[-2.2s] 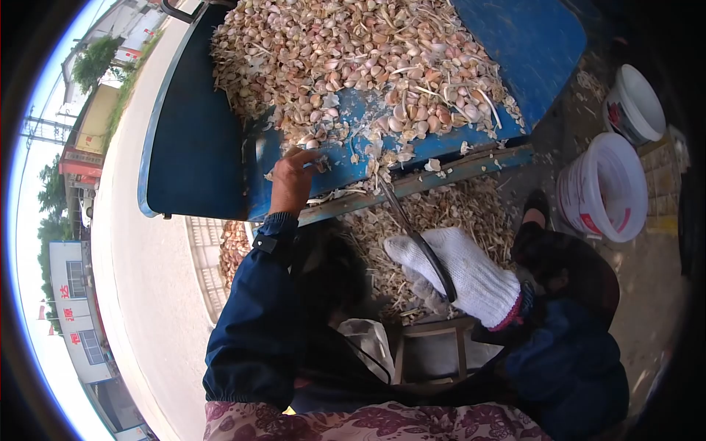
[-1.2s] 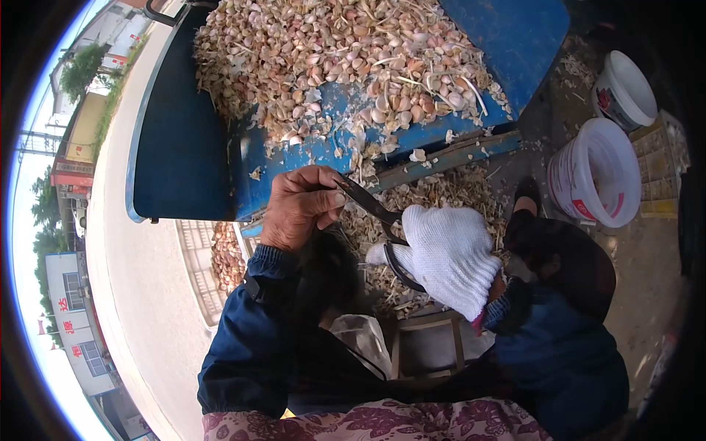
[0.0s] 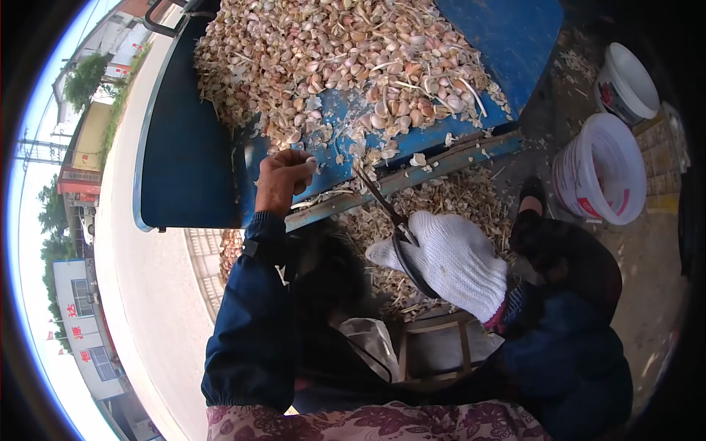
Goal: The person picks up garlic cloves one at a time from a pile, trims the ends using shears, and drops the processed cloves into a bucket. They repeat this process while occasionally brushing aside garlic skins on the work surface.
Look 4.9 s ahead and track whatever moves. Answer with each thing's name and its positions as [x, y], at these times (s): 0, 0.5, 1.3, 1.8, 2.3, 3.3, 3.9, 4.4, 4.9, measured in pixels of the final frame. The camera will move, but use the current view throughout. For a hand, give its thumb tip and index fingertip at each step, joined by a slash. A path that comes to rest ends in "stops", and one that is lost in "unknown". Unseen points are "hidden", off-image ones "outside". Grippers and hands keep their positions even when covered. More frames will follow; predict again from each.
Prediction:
dark metal shears: [396, 219] [394, 218] [423, 202] [421, 215] [397, 214] [418, 207] [424, 207] [440, 188] [421, 178]
garlic clove: [312, 164] [348, 190] hidden hidden hidden hidden hidden hidden hidden
garlic clove: hidden hidden hidden [306, 139] [320, 166] hidden hidden hidden hidden
left hand: [313, 166]/[312, 161] [353, 190]/[352, 179] [282, 134]/[283, 135] [306, 145]/[302, 134] [320, 168]/[319, 163] [302, 141]/[299, 138] [313, 126]/[311, 127] [231, 238]/[228, 236] [298, 133]/[274, 113]
right hand: [381, 254]/[427, 249] [382, 258]/[425, 237] [399, 221]/[420, 245] [401, 233]/[425, 247] [378, 257]/[427, 237] [391, 221]/[408, 251] [400, 223]/[424, 250] [418, 205]/[437, 235] [402, 193]/[428, 230]

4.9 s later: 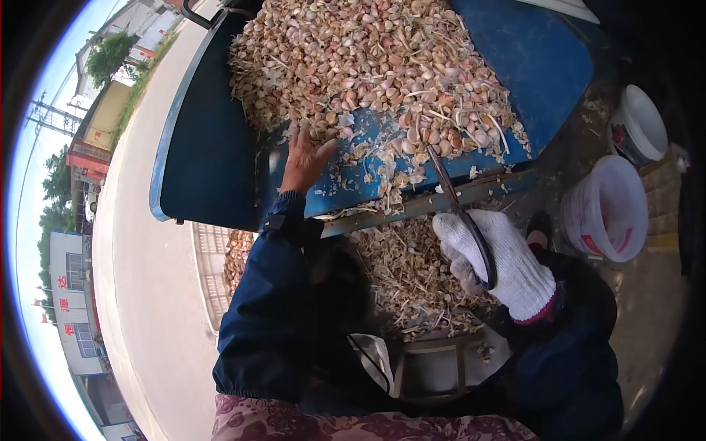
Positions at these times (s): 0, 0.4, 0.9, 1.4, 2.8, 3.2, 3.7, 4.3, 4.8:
dark metal shears: [457, 207] [465, 210] [482, 206] [474, 211] [440, 235] [442, 236] [424, 233] [422, 243] [433, 243]
garlic clove: hidden hidden hidden hidden hidden [327, 170] [368, 185] [379, 197] [401, 231]
left hand: [330, 146]/[308, 123] [356, 174]/[347, 153] [289, 174]/[289, 170] [322, 211]/[318, 200] [300, 186]/[305, 178] [326, 166]/[324, 163] [367, 188]/[367, 189] [373, 206]/[374, 194] [400, 239]/[397, 230]
right hand: [440, 220]/[457, 255] [446, 225]/[458, 255] [465, 219]/[475, 254] [457, 222]/[469, 256] [422, 240]/[438, 275] [420, 251]/[445, 274] [408, 268]/[447, 260] [408, 285]/[453, 267] [421, 252]/[432, 284]

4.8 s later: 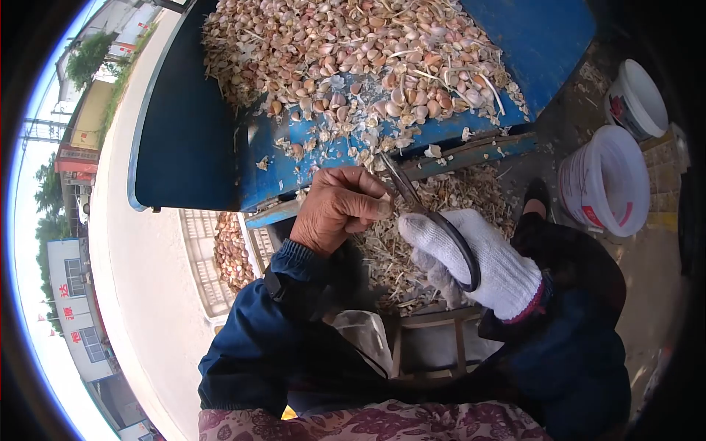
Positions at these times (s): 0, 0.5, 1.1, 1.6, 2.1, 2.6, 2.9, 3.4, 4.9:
dark metal shears: [422, 212] [436, 206] [418, 221] [415, 217] [401, 215] [422, 210] [419, 213] [411, 221] [435, 192]
garlic clove: hidden hidden hidden [307, 154] [351, 182] hidden hidden hidden hidden
left hand: [385, 209]/[382, 199] [287, 146]/[294, 136] [306, 149]/[306, 141] [308, 154]/[303, 143] [355, 184]/[349, 174] [287, 139]/[282, 144] [289, 113]/[287, 117] [305, 138]/[300, 137] [247, 196]/[245, 198]
right hand: [409, 223]/[423, 260] [411, 226]/[430, 247] [392, 243]/[436, 254] [394, 243]/[439, 244] [384, 265]/[432, 238] [407, 216]/[428, 258] [398, 226]/[413, 257] [391, 241]/[427, 255] [412, 214]/[439, 231]

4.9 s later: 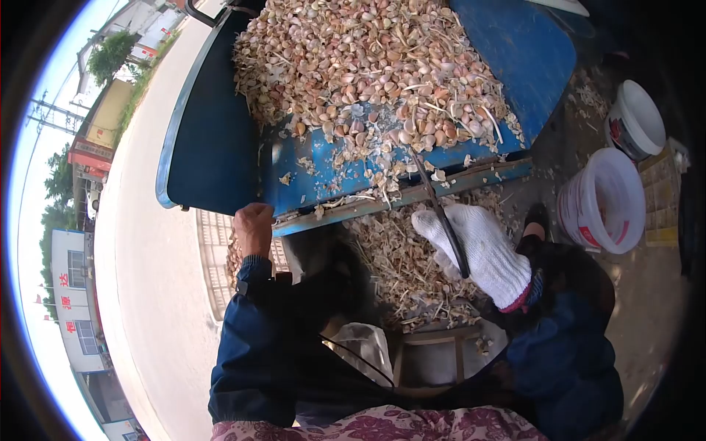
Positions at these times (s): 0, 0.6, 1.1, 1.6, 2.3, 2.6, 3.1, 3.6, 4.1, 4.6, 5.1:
dark metal shears: [437, 207] [440, 213] [410, 211] [422, 231] [452, 219] [450, 221] [444, 213] [455, 212] [465, 216] [486, 206] [480, 202]
garlic clove: hidden [338, 133] [366, 179] [388, 199] hidden hidden hidden hidden hidden hidden hidden
left hand: [270, 206]/[267, 208] [338, 138]/[335, 134] [367, 183]/[366, 172] [388, 203]/[387, 194] [344, 125]/[352, 117] [340, 133]/[343, 129] [326, 146]/[333, 140] [351, 141]/[351, 138] [328, 136]/[335, 136] [377, 102]/[373, 109] [375, 116]/[375, 117]
right hand: [417, 224]/[439, 241] [420, 230]/[459, 246] [392, 256]/[435, 228] [408, 254]/[441, 257] [434, 229]/[461, 253] [430, 233]/[456, 255] [425, 227]/[451, 254] [430, 226]/[462, 248] [441, 228]/[467, 247] [464, 221]/[493, 241] [456, 215]/[477, 243]

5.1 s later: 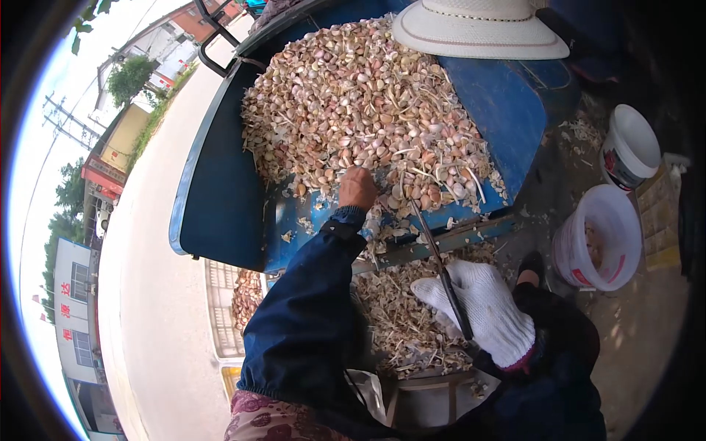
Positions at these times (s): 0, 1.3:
dark metal shears: [442, 272] [415, 293]
left hand: [368, 181]/[367, 181] [379, 252]/[382, 247]
right hand: [417, 286]/[442, 307] [393, 302]/[411, 320]

